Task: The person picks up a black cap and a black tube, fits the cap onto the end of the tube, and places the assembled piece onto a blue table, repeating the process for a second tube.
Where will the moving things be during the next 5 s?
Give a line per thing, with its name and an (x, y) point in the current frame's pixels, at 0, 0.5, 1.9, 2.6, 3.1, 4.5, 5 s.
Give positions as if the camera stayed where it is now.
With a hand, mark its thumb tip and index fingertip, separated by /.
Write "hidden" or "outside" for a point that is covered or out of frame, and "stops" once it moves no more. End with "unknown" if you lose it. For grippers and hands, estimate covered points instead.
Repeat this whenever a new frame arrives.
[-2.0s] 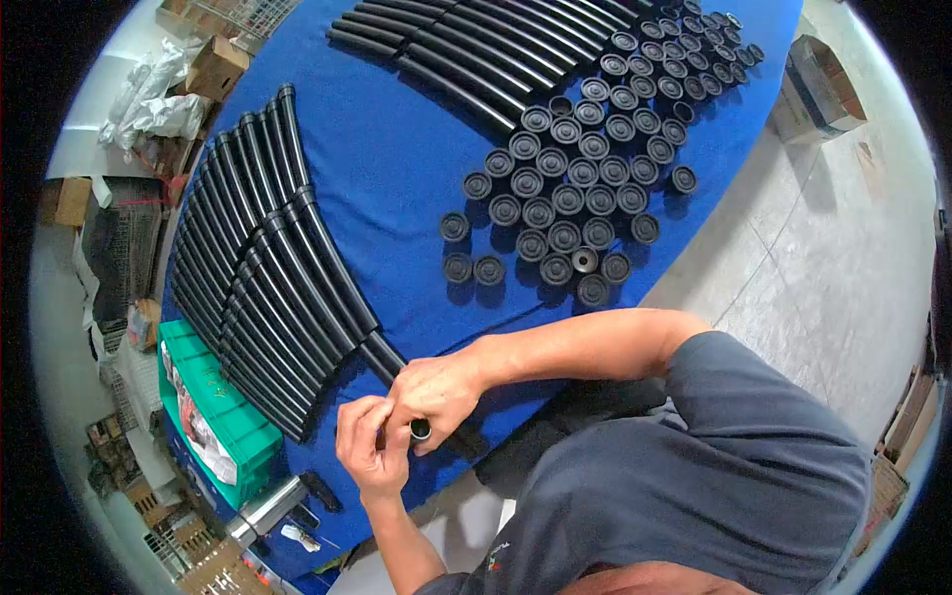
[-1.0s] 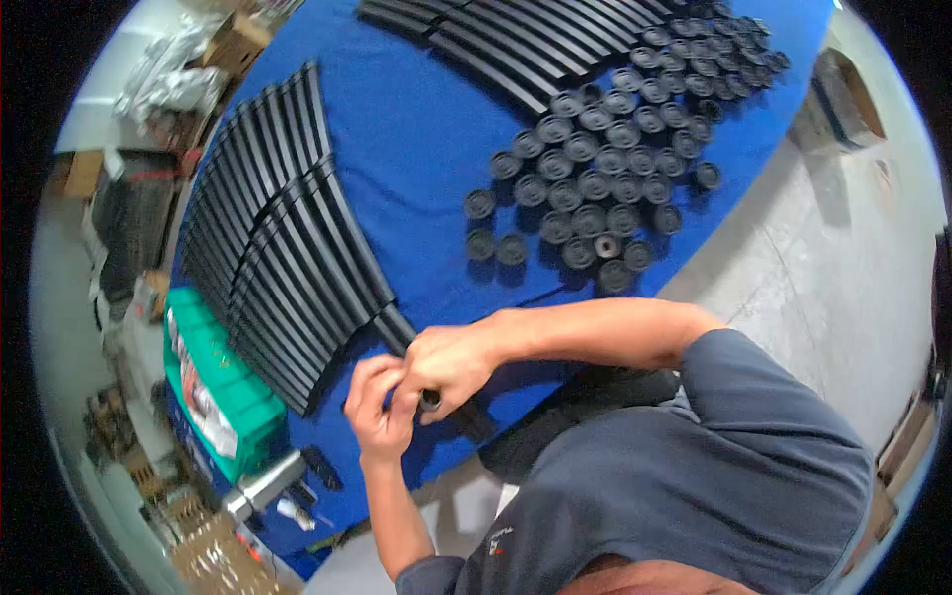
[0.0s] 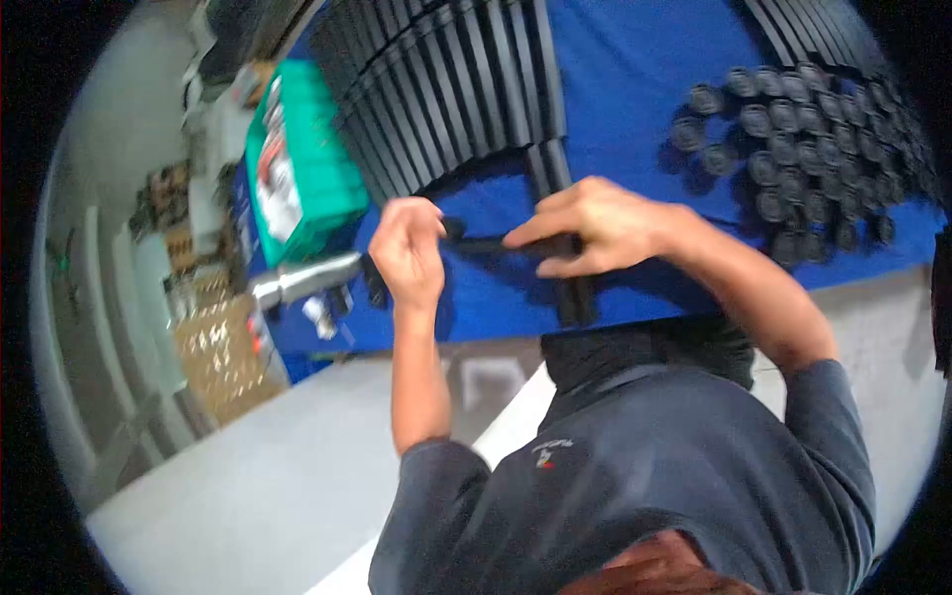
black tube: (509, 245) (513, 231) (537, 211) (523, 220) (528, 214) (519, 237) (444, 251)
black round cap: (451, 229) (448, 231) (490, 168) (637, 98) stops
left hand: (434, 208)/(434, 224) (456, 233)/(441, 208) (509, 173)/(484, 131) (639, 93)/(639, 36) (521, 236)/(498, 206) (455, 278)/(442, 260) (443, 252)/(442, 207)
right hand: (552, 272)/(519, 243) (548, 247)/(528, 212) (534, 230)/(520, 160) (542, 234)/(525, 192) (540, 226)/(524, 181) (535, 224)/(533, 222) (546, 287)/(524, 270)

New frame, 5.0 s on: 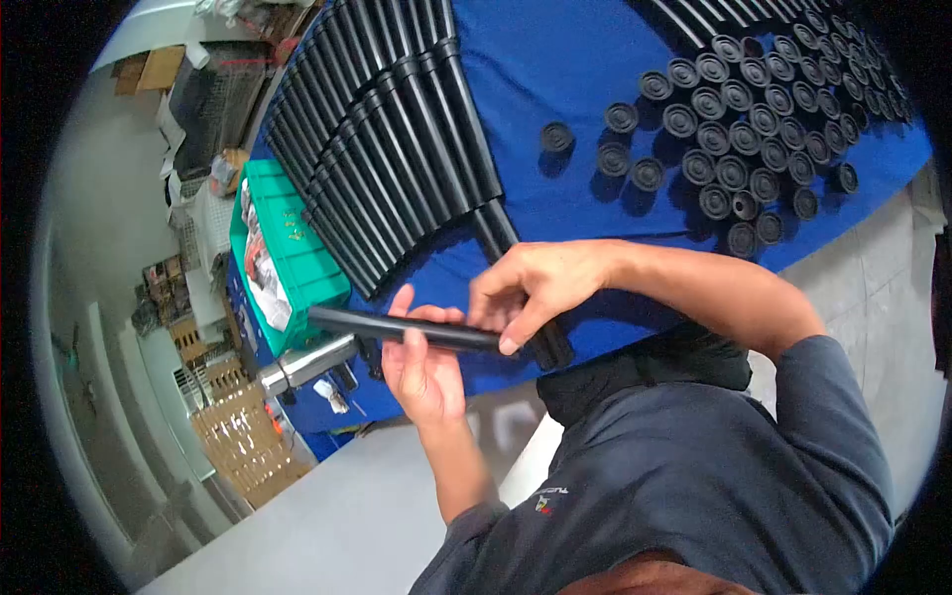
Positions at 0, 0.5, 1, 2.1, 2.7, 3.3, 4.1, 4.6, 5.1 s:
black tube: (408, 330) (491, 344) (508, 356) (467, 324) (481, 330) (404, 281) (407, 209) (416, 323) (451, 316)
black round cap: (555, 138) (555, 138) (555, 138) (555, 138) (555, 138) (555, 138) (461, 163) (444, 255) (495, 257)
left hand: (406, 332)/(402, 289) (486, 383)/(497, 351) (491, 397)/(512, 352) (446, 349)/(445, 316) (446, 350)/(465, 329) (363, 275)/(403, 265) (382, 188)/(414, 203) (408, 317)/(427, 297) (483, 321)/(493, 305)
right hand: (503, 344)/(482, 332) (513, 349)/(469, 340) (535, 367)/(497, 358) (507, 330)/(453, 322) (509, 348)/(464, 332) (525, 352)/(520, 344) (535, 346)/(525, 343) (470, 252)/(451, 230) (479, 287)/(484, 273)

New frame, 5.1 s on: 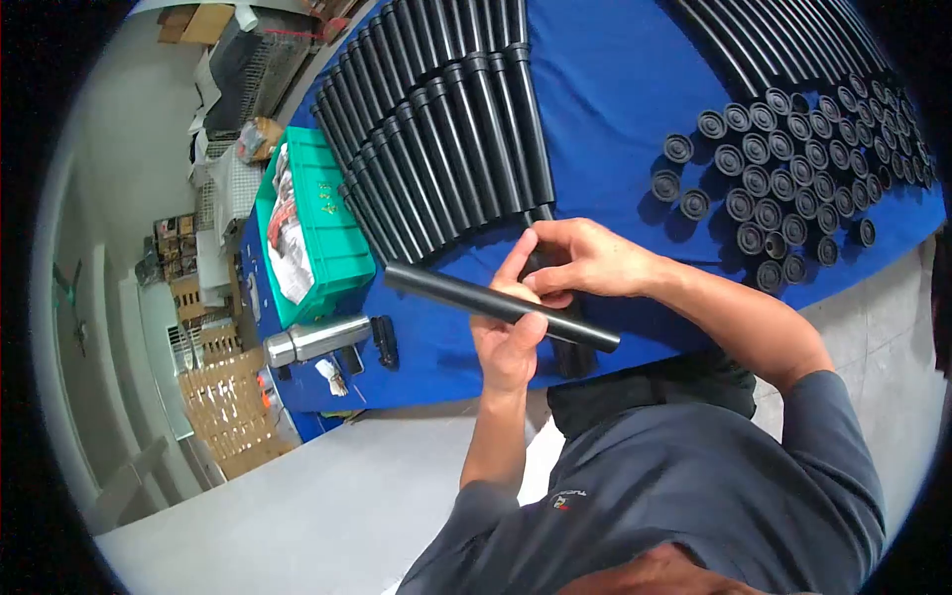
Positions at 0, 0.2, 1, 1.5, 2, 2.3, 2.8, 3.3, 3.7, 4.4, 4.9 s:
black tube: (501, 306) (476, 311) (441, 315) (447, 310) (455, 293) (487, 283) (486, 285) (480, 293) (484, 294) (490, 289) (490, 290)
black round cap: (544, 259) (534, 241) (531, 265) (534, 261) (539, 256) (561, 237) (571, 242) (561, 246) (568, 246) (554, 259) (547, 266)
left hand: (536, 315)/(542, 303) (490, 311)/(504, 299) (444, 308)/(433, 292) (471, 294)/(461, 278) (477, 287)/(470, 260) (454, 307)/(451, 278) (461, 303)/(462, 283) (470, 303)/(467, 282) stops
right hand: (529, 284)/(533, 272) (532, 260)/(523, 235) (528, 292)/(506, 260) (529, 285)/(511, 250) (533, 282)/(515, 249) (546, 267)/(529, 238) (537, 276)/(531, 245) (528, 270)/(524, 240) (536, 275)/(535, 250) (531, 284)/(530, 261) (532, 291)/(530, 258)

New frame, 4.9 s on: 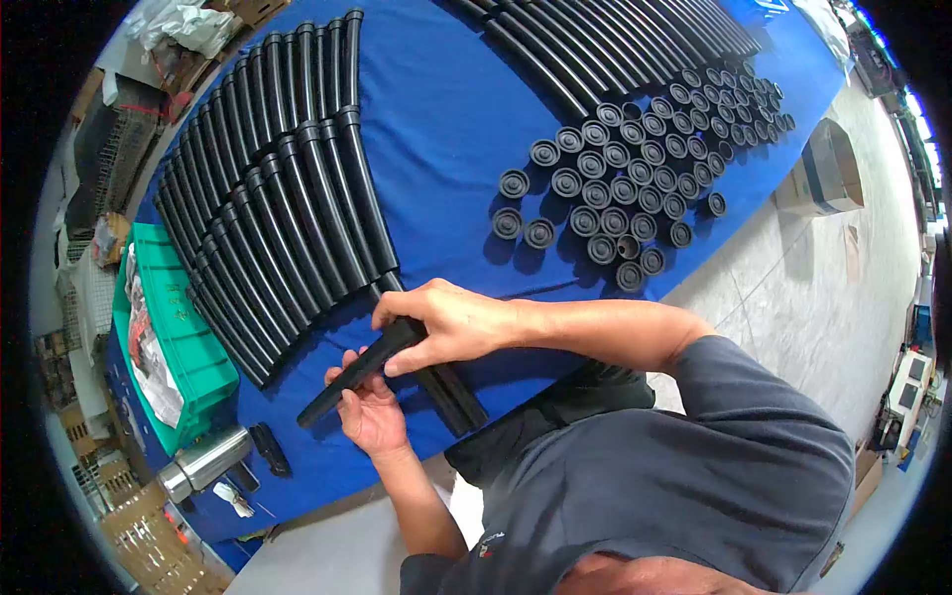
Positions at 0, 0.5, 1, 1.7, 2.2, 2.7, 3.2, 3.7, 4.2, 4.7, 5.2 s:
black tube: (357, 372) (357, 373) (354, 376) (344, 384) (354, 375) (341, 383) (338, 387) (335, 387) (338, 384) (338, 384) (344, 373)
left hand: (341, 395)/(335, 368) (342, 393)/(336, 368) (341, 397)/(336, 368) (345, 393)/(338, 368) (340, 394)/(338, 366) (341, 390)/(337, 366) (341, 385)/(338, 362) (337, 383)/(338, 363) (338, 384)/(338, 361) (340, 384)/(336, 365) (311, 417)/(317, 373)

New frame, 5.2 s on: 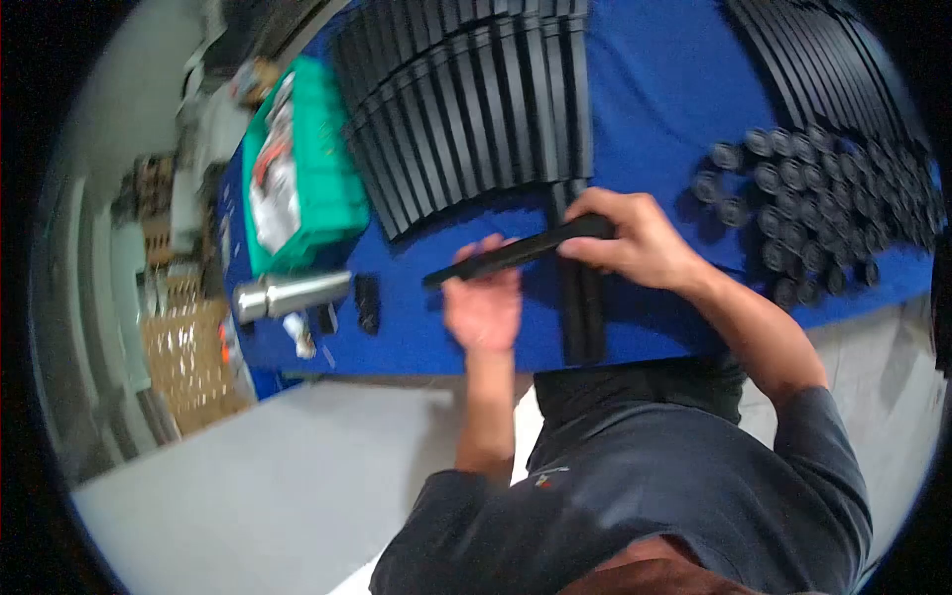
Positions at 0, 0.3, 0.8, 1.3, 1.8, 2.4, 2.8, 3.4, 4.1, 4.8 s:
black tube: (513, 253) (517, 266) (572, 304) (569, 2) outside outside outside stops
black round cap: (595, 228) (592, 237) (608, 222) outside hidden hidden hidden hidden hidden hidden
left hand: (440, 285)/(465, 246) (436, 291)/(453, 270) (542, 352)/(530, 280) (570, 39)/outside outside outside (679, 77)/(662, 67) (661, 197)/(645, 193) (657, 199)/(637, 192) (650, 196)/(631, 191)
right hand: (566, 249)/(574, 231) (568, 258)/(575, 236) (578, 254)/(574, 230) (574, 245)/(591, 235) (580, 253)/(610, 246) (589, 252)/(606, 248) (588, 249)/(602, 237) (599, 205)/(607, 146) (587, 196)/(576, 147) (595, 210)/(594, 174)

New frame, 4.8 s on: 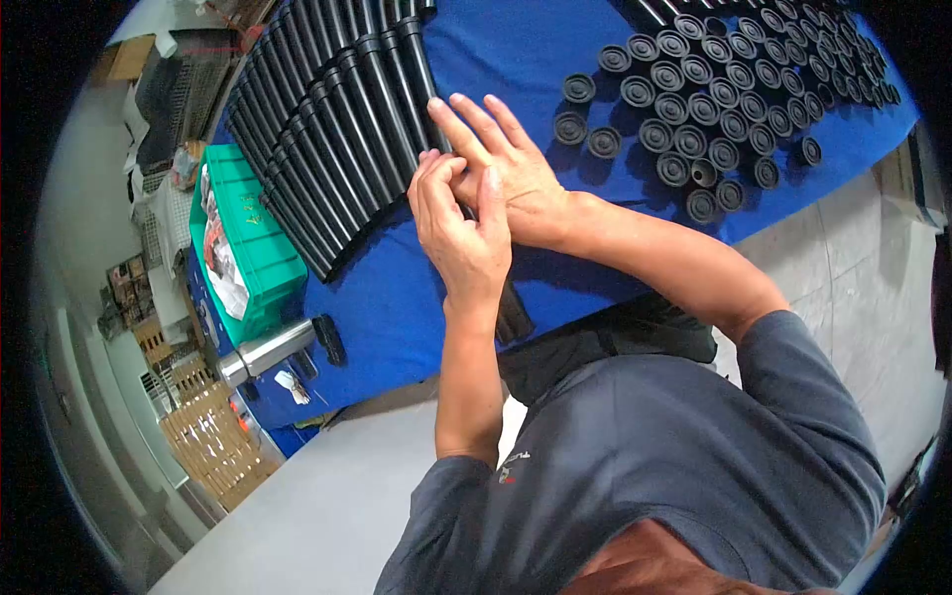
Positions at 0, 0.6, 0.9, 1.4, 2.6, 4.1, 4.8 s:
black tube: (501, 327) (501, 327) (501, 327) (501, 327) (407, 298) hidden (410, 296)
black round cap: (577, 89) (577, 89) (577, 89) (577, 89) (577, 89) (556, 78) hidden
black round cap: (604, 143) (604, 143) (604, 143) (604, 143) (604, 143) (587, 115) hidden
left hand: (488, 166)/(468, 169) (486, 177)/(468, 180) (488, 180)/(476, 188) (428, 261)/(412, 251) (398, 298)/(374, 267) (590, 132)/(577, 89) (733, 134)/(732, 97)
right hand: (455, 198)/(443, 165) (451, 206)/(440, 178) (454, 205)/(438, 176) (456, 149)/(442, 121) (457, 171)/(453, 151) (455, 176)/(441, 149) (469, 177)/(471, 166)

